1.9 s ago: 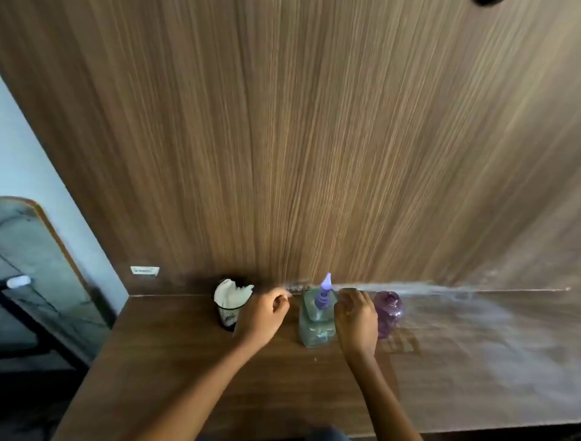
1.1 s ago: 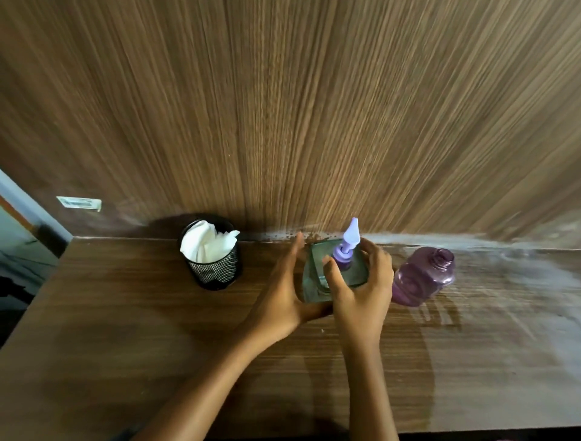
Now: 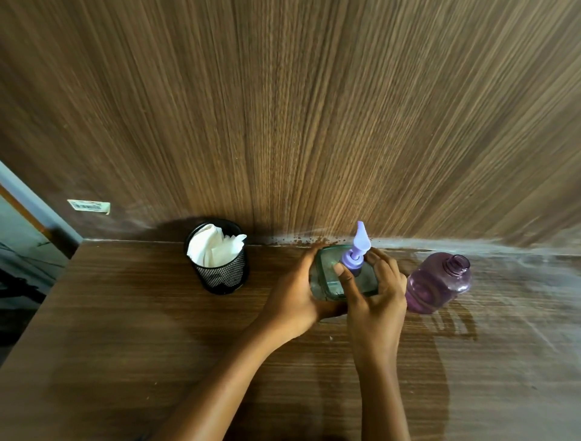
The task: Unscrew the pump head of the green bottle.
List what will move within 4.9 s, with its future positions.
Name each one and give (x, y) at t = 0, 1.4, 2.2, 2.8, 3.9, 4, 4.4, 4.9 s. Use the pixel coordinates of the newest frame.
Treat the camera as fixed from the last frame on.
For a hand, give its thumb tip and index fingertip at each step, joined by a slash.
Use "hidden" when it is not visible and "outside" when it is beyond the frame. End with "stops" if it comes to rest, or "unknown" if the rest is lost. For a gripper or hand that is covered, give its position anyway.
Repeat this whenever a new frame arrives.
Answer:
right hand: (336, 263)/(351, 246) (344, 262)/(349, 245) (352, 261)/(351, 242) (352, 263)/(349, 244) (338, 262)/(355, 249) (340, 263)/(352, 244) (336, 265)/(361, 249) (347, 269)/(346, 244)

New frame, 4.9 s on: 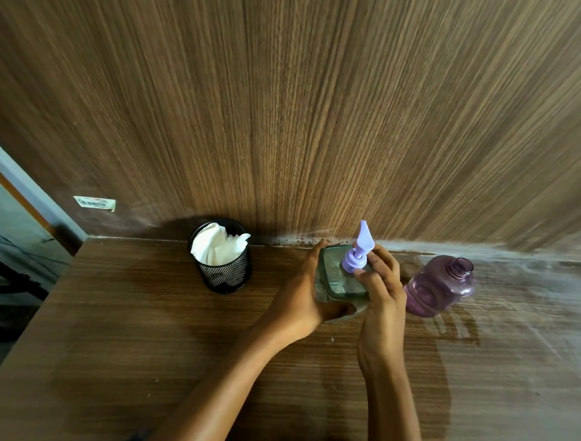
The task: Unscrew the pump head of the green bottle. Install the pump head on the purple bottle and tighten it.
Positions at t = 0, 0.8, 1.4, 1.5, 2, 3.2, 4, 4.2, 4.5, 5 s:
lavender pump head: (360, 250) (378, 235) outside outside outside (470, 251) (470, 254) stops
square green bottle: (340, 279) (346, 282) (388, 298) stops
left hand: (354, 306)/(350, 250) (355, 311)/(349, 252) (394, 271)/(362, 210) (411, 276)/(406, 242) (444, 336)/(447, 273) (428, 333)/(447, 272) (421, 334)/(451, 274) (422, 334)/(449, 272) (421, 333)/(451, 273) (424, 338)/(453, 273)
right hand: (351, 269)/(350, 244) (367, 250)/(370, 228) outside outside (560, 241)/(565, 232) (459, 263)/(457, 250) (457, 269)/(463, 251) (450, 263)/(472, 256) (463, 271)/(475, 241) (453, 264)/(477, 255)

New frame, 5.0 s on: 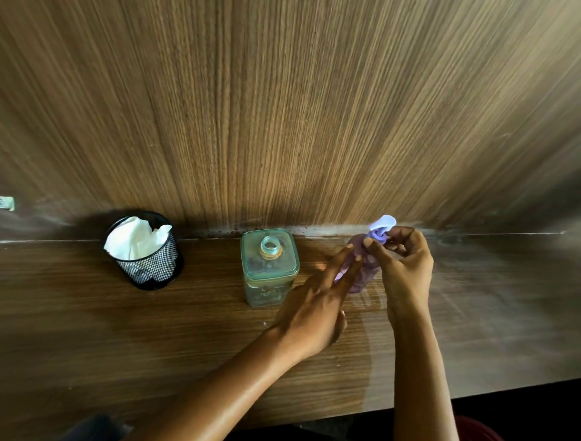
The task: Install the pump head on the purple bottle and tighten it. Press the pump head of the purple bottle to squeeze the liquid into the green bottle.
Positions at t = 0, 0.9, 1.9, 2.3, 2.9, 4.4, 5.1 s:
lavender pump head: (379, 230) (380, 231) (380, 232) (378, 233) (378, 230) (421, 246) (411, 255)
square green bottle: (270, 266) (270, 266) (270, 266) (270, 266) (270, 266) (270, 266) (264, 278)
round purple bottle: (362, 263) (364, 262) (363, 262) (363, 262) (363, 261) (394, 286) (389, 289)
left hand: (344, 310)/(362, 247) (341, 312)/(362, 248) (341, 310)/(362, 248) (343, 310)/(362, 247) (344, 311)/(363, 250) (245, 275)/(232, 231) (264, 297)/(248, 226)
right hand: (365, 240)/(382, 230) (372, 243)/(381, 217) (369, 239)/(380, 232) (377, 242)/(372, 227) (369, 241)/(383, 216) (381, 274)/(398, 268) (378, 285)/(396, 257)

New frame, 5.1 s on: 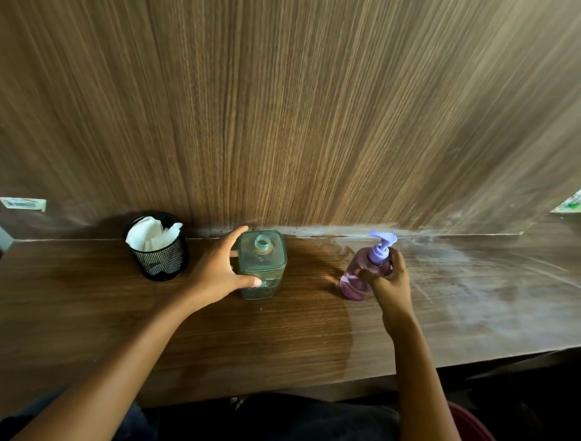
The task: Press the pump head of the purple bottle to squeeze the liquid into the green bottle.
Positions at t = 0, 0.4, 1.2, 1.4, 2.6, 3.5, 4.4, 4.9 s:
square green bottle: (261, 264) (253, 267) (243, 271) stops
round purple bottle: (364, 274) (361, 274) (357, 270) (357, 271) (357, 270) stops
left hand: (261, 282)/(248, 224) (252, 287)/(250, 224) (240, 294)/(245, 234) (239, 294)/(244, 235) (251, 286)/(247, 230) stops
right hand: (356, 273)/(371, 250) (393, 243)/(398, 227) (347, 272)/(394, 236) (347, 271)/(391, 238) (345, 271)/(387, 238) (344, 270)/(386, 237) (345, 269)/(387, 235) (345, 270)/(396, 232)

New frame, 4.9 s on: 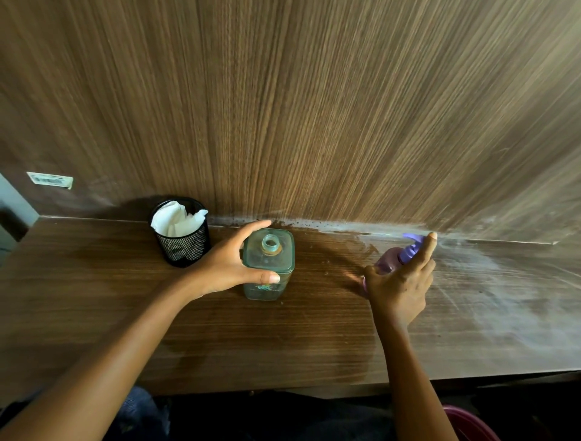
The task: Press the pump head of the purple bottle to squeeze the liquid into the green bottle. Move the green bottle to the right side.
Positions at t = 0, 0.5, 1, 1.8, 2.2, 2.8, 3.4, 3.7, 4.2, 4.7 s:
lavender pump head: (412, 247) (415, 233) (410, 220) (415, 218) stops
square green bottle: (269, 263) (268, 262) (269, 262) (269, 262) (270, 263) (269, 263) (342, 266) (410, 274) (414, 279) (405, 277)
round purple bottle: (387, 267) (389, 255) (386, 244) (392, 242) stops
left hand: (279, 280)/(276, 222) (278, 280)/(275, 222) (278, 280)/(274, 222) (278, 279)/(275, 222) (281, 280)/(273, 219) (265, 287)/(254, 217) (264, 272)/(257, 218) (273, 264)/(279, 239) (274, 266)/(283, 247) (260, 251)/(270, 235)
right hand: (372, 269)/(432, 235) (379, 256)/(439, 216) (378, 246)/(434, 214) (381, 246)/(415, 227) (415, 243)/(459, 232) (264, 283)/(292, 216) (337, 281)/(367, 232) (396, 278)/(456, 261) (402, 281)/(454, 273) (390, 248)/(409, 241)

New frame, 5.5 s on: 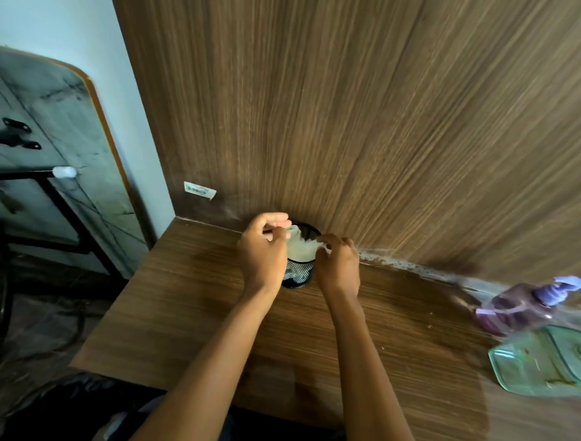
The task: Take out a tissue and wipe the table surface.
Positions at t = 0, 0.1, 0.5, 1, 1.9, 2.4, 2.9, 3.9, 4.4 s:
white tissue: (307, 248) (308, 248) (353, 235) (379, 259) (374, 258) (370, 255) (461, 348) (414, 308) (439, 352)
left hand: (275, 227)/(288, 217) (277, 226)/(290, 217) (338, 227)/(337, 212) (370, 240)/(370, 240) (357, 240)/(360, 238) (361, 238)/(370, 220) (355, 254)/(364, 250) (367, 260)/(371, 255) (353, 259)/(364, 254)
right hand: (326, 247)/(321, 233) (327, 242)/(323, 238) (373, 211)/(372, 213) (399, 243)/(391, 245) (399, 245)/(400, 240) (379, 239)/(373, 246) (456, 345)/(460, 347) (368, 304)/(404, 287) (393, 356)/(431, 327)

